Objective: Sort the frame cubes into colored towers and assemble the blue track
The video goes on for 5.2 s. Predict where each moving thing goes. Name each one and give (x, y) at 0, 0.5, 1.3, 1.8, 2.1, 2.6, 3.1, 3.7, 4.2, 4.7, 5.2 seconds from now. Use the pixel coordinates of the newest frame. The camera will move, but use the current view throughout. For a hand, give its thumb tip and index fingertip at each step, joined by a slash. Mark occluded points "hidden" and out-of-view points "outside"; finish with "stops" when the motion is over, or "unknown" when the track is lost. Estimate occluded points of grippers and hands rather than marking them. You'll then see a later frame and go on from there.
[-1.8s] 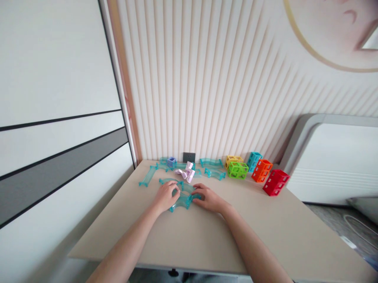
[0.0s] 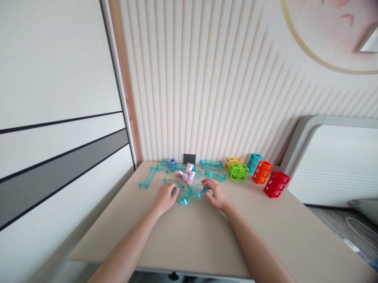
curved translucent blue track piece: (197, 187) (201, 186) (200, 184) (199, 183) (199, 183) (200, 183) (195, 185) (192, 186) (191, 187) stops
curved translucent blue track piece: (192, 194) (198, 195) (199, 199) (197, 198) (197, 191) (199, 194) (194, 194) (191, 193) (191, 192) (189, 191) (187, 188)
straight translucent blue track piece: (179, 199) (181, 196) (170, 192) (169, 188) (172, 194) stops
left hand: (177, 188)/(178, 191) (176, 189)/(176, 191) (188, 201)/(192, 201) (182, 197)/(190, 198) (183, 196)/(191, 194) (184, 196)/(191, 195) (179, 193)/(186, 183) (178, 191)/(183, 178) (178, 191)/(183, 182) (174, 193)/(180, 185) (173, 191)/(178, 182)
right hand: (207, 192)/(203, 190) (212, 184)/(209, 185) (209, 178)/(207, 182) (209, 180)/(206, 181) (209, 180)/(206, 181) (209, 179)/(206, 181) (206, 182)/(202, 183) (203, 185)/(199, 185) (201, 186)/(197, 186) (197, 189)/(195, 185) (193, 190)/(193, 183)

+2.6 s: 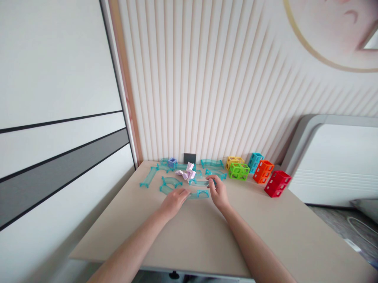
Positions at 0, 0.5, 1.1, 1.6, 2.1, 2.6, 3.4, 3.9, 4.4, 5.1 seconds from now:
curved translucent blue track piece: (200, 182) (196, 184) (193, 186) (192, 186) (190, 188) (189, 185) (189, 182) stops
curved translucent blue track piece: (199, 193) (194, 193) (192, 192) (191, 191) (189, 191) (188, 188) (188, 184) stops
left hand: (184, 196)/(191, 194) (179, 192)/(187, 183) (178, 190)/(183, 177) (179, 191)/(183, 181) (175, 193)/(181, 185) (173, 190)/(179, 182) (184, 187)/(179, 176) stops
right hand: (210, 179)/(206, 180) (206, 182)/(202, 182) (204, 184)/(200, 185) (201, 186)/(198, 185) (198, 188)/(195, 185) (194, 190)/(194, 182) (194, 189)/(195, 180) (194, 188)/(197, 176) stops

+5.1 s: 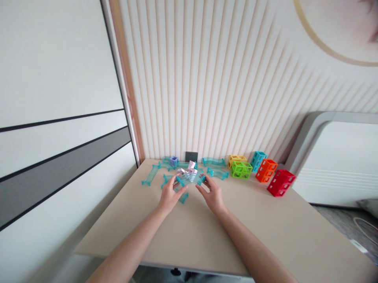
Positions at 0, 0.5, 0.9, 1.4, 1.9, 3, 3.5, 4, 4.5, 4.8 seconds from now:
right hand: (197, 185)/(200, 175) (197, 185)/(200, 175) (197, 186)/(200, 175) (197, 184)/(201, 173) (197, 184)/(200, 178) (223, 178)/(231, 170) stops

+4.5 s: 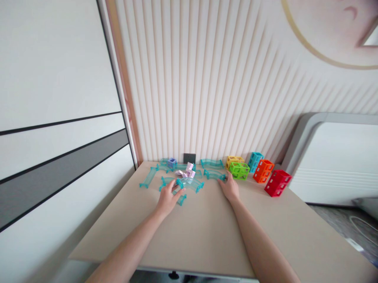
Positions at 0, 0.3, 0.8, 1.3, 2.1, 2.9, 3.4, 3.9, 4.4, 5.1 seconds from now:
curved translucent blue track piece: (191, 182) (192, 181) (191, 182) (190, 180) (216, 170) stops
right hand: (220, 179)/(226, 171) (219, 178)/(226, 171) (220, 178)/(222, 173) (197, 186)/(199, 175) (222, 172)/(223, 169) (220, 173)/(221, 170) (220, 173)/(221, 171) (220, 173)/(221, 171) (219, 175)/(225, 168) (219, 176)/(223, 174)

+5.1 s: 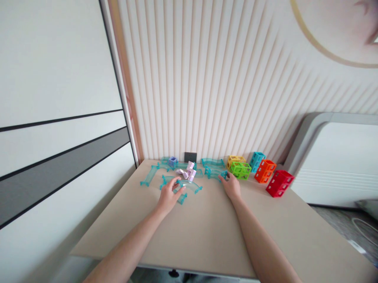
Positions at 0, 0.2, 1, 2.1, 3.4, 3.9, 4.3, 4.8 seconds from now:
left hand: (183, 187)/(181, 179) (183, 187)/(181, 179) (184, 187)/(181, 179) (183, 186)/(180, 177) (169, 181)/(168, 176) (164, 184)/(167, 179) (165, 182)/(167, 176) (164, 179)/(166, 175)
right hand: (220, 175)/(224, 174) (220, 176)/(224, 174) (220, 179)/(225, 178) (196, 186)/(195, 179) (198, 185)/(196, 180) stops

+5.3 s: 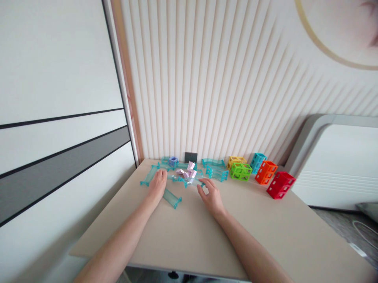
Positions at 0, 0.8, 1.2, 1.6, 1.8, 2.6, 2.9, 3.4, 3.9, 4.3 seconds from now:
curved translucent blue track piece: (173, 177) (178, 175) (187, 182) (188, 180) (187, 180) (186, 182) (186, 182) (185, 179) (188, 179) (187, 182)
left hand: (162, 178)/(167, 177) (169, 178)/(170, 172) (185, 188)/(184, 181) (182, 184)/(185, 175) (182, 188)/(185, 175) (183, 188)/(185, 175) (184, 188)/(184, 176) (179, 182)/(183, 173) (177, 184)/(183, 176) (177, 192)/(184, 178)
right hand: (199, 185)/(197, 180) (202, 185)/(201, 178) (198, 188)/(197, 180) (197, 187)/(197, 179) (197, 187)/(196, 180) (194, 190)/(194, 181) (193, 191)/(193, 181) (195, 189)/(197, 177) stops

